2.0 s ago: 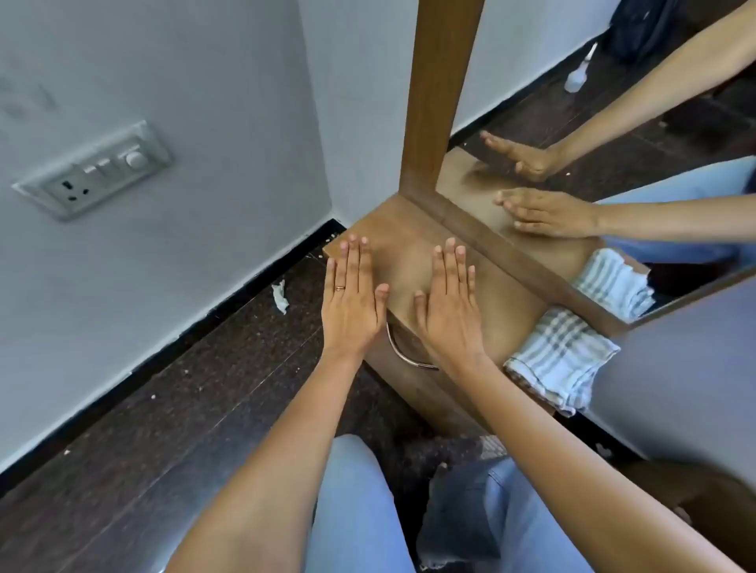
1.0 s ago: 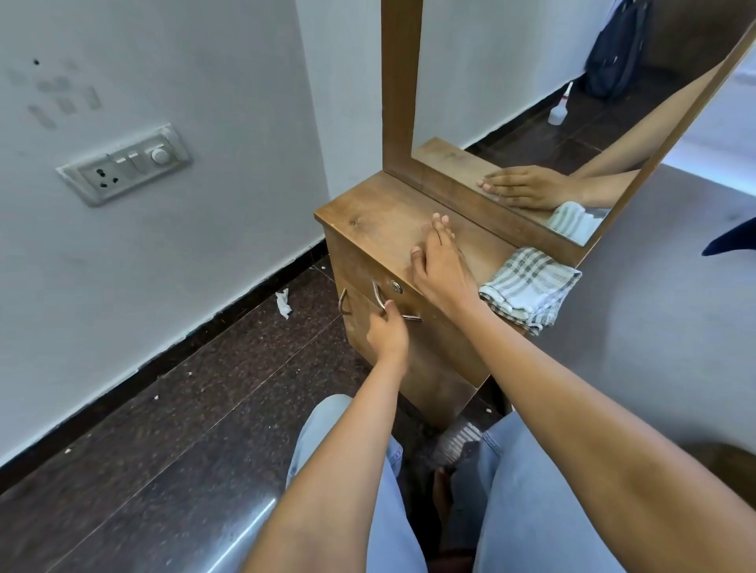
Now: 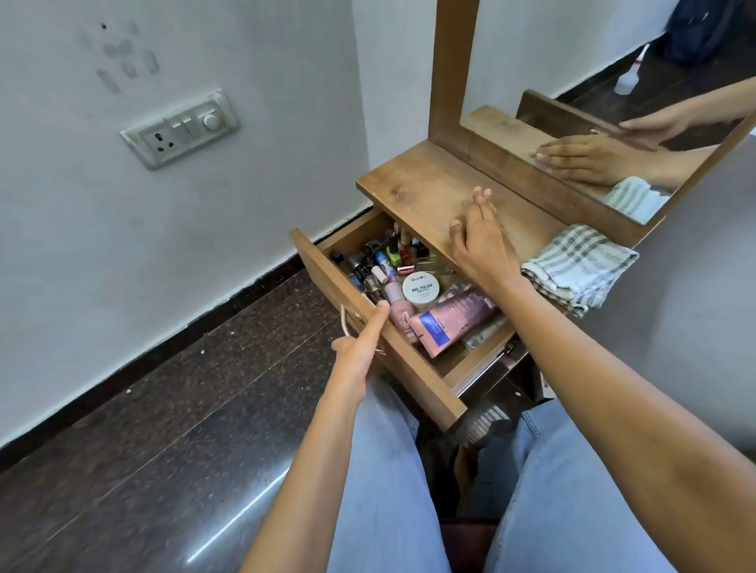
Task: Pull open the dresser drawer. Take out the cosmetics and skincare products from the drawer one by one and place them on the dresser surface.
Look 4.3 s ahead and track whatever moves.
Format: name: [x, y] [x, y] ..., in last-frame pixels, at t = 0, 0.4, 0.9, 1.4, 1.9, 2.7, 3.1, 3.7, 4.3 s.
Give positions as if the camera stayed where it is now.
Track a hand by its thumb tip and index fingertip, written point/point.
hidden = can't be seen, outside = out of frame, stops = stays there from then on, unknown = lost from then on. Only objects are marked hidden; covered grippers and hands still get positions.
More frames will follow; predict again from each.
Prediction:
wooden dresser drawer: [396, 313] [383, 325] stops
green nail polish bottle: [393, 254] [393, 254] [393, 254] [393, 254] [393, 254] [361, 257] [356, 234] [422, 145] [426, 139]
left hand: [391, 301]/[363, 337] [374, 331]/[305, 283] [361, 330]/[349, 294] [363, 328]/[361, 295] [380, 297]/[374, 275] [382, 307]/[372, 280] [370, 283]/[362, 268] [383, 285]/[373, 269] [383, 283]/[374, 270]
right hand: [458, 219]/[469, 202] [457, 219]/[472, 199] [450, 224]/[461, 208] [449, 224]/[463, 202] [424, 238]/[404, 226] [373, 250]/[368, 239] [375, 219]/[370, 217] [447, 116]/[432, 115] [458, 106]/[443, 110]

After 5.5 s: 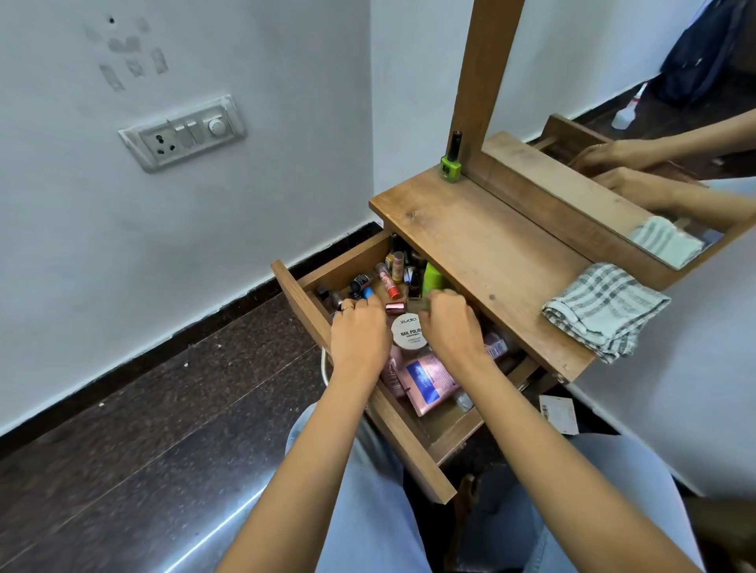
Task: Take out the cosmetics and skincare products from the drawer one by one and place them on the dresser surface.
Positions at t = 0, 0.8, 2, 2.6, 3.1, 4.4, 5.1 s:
orange nail polish bottle: hidden hidden [380, 227] [443, 168] [439, 173] [443, 169] [442, 167]
left hand: [376, 318]/[371, 301] [382, 321]/[369, 303] [384, 310]/[365, 286] [387, 311]/[378, 296] [388, 311]/[377, 299] [389, 310]/[377, 299] [364, 312]/[356, 291]
right hand: [429, 310]/[428, 304] [398, 247]/[393, 241] [388, 207]/[396, 202] [454, 141]/[456, 141] [446, 141]/[449, 139] [457, 135]/[440, 139] [392, 196]/[379, 192]

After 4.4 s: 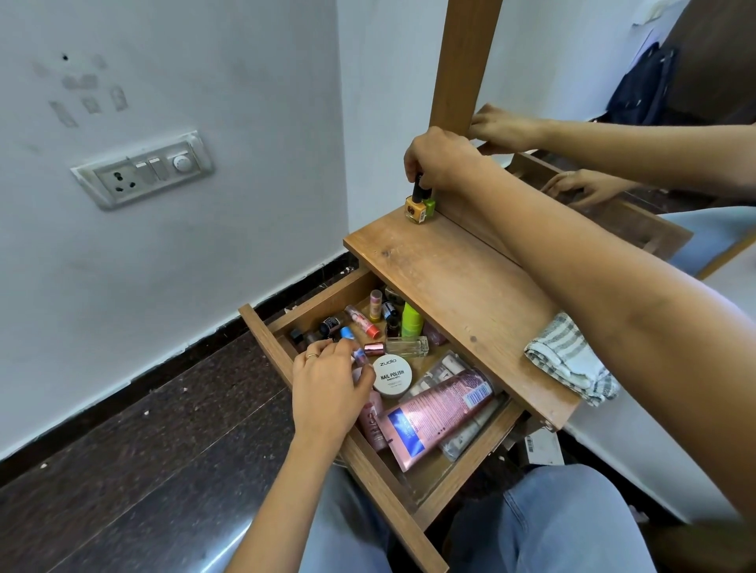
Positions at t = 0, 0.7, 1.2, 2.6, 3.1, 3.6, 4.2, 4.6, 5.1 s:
small nail polish bottle with dark labelled cap: [331, 325] [331, 325] hidden [441, 203] stops
left hand: [367, 356]/[355, 343] [340, 359]/[332, 336] [332, 360]/[325, 337] [339, 364]/[329, 345] [336, 361]/[326, 342] [337, 360]/[325, 340] [337, 363]/[324, 346] [340, 362]/[326, 345] [338, 368]/[326, 350]
right hand: [430, 176]/[414, 179] [367, 238]/[354, 233] [340, 322]/[325, 311] [439, 202]/[450, 199] [438, 208]/[454, 190] [386, 337]/[383, 312] [400, 335]/[402, 288] [403, 345]/[390, 313] [401, 344]/[390, 322]

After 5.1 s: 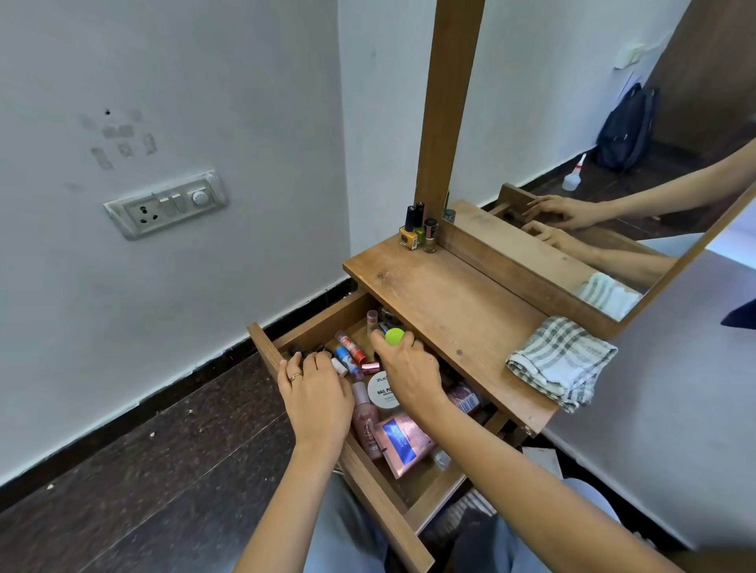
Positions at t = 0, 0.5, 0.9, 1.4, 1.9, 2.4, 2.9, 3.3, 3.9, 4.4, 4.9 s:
lime green roll-on bottle: [395, 338] [382, 348] [378, 342] [359, 348] stops
beige nail polish bottle: hidden hidden hidden hidden hidden hidden hidden hidden [394, 289] [401, 241] [402, 241]
left hand: [337, 381]/[325, 364] [336, 377]/[325, 361] [335, 369]/[324, 353] [333, 369]/[322, 356] [335, 373]/[324, 360] [333, 376]/[325, 362] [335, 374]/[325, 362] [336, 374]/[327, 363] [341, 374]/[330, 360] [345, 366]/[335, 351] [348, 366]/[335, 350]
right hand: [395, 359]/[384, 338] [386, 373]/[375, 350] [387, 365]/[373, 339] [377, 325]/[379, 316] unknown

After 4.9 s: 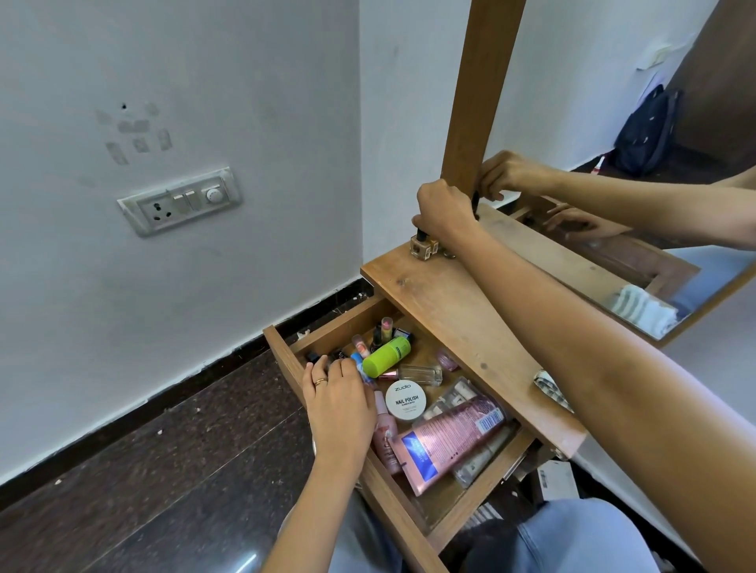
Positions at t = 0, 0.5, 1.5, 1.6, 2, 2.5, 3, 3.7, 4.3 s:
left hand: [366, 375]/[352, 358] [362, 380]/[349, 362] [291, 350]/[286, 331] [292, 349]/[285, 330] [309, 348]/[296, 329] [330, 354]/[312, 337] [325, 361]/[311, 338] stops
right hand: [428, 212]/[431, 207] [430, 211]/[431, 209] [324, 370]/[306, 352] [326, 367]/[305, 353] [383, 334]/[368, 320] [384, 332]/[374, 328] [401, 367]/[397, 353] [408, 358]/[402, 336] [364, 387]/[352, 375]

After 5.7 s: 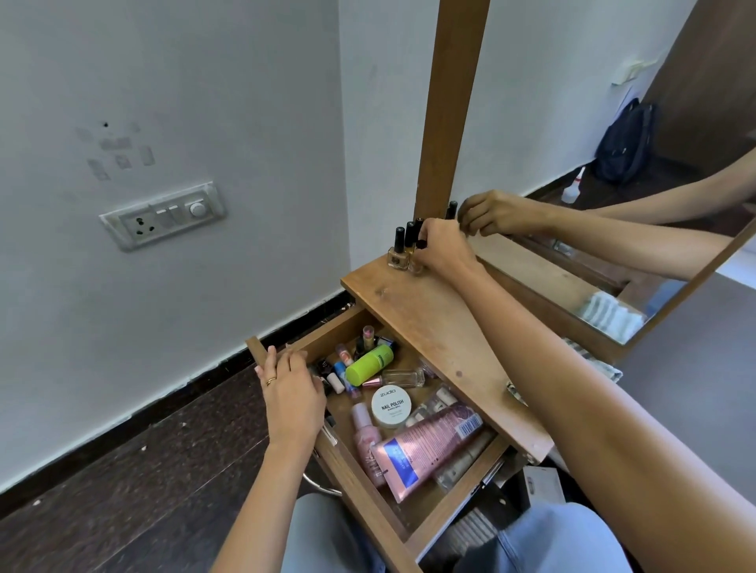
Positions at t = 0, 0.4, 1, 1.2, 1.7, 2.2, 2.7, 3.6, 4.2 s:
left hand: [308, 379]/[302, 356] [310, 379]/[303, 357] [310, 380]/[304, 356] [310, 380]/[303, 356] [307, 379]/[302, 354] [298, 382]/[295, 354] [299, 381]/[296, 357] [297, 378]/[296, 358] [293, 379]/[294, 359]
right hand: [422, 259]/[421, 250] [429, 241]/[423, 236] [447, 248]/[444, 241] [434, 271]/[437, 266] [412, 286]/[405, 281] [347, 410]/[353, 401] [336, 408]/[329, 391] [328, 371]/[323, 372] [352, 340]/[361, 335]

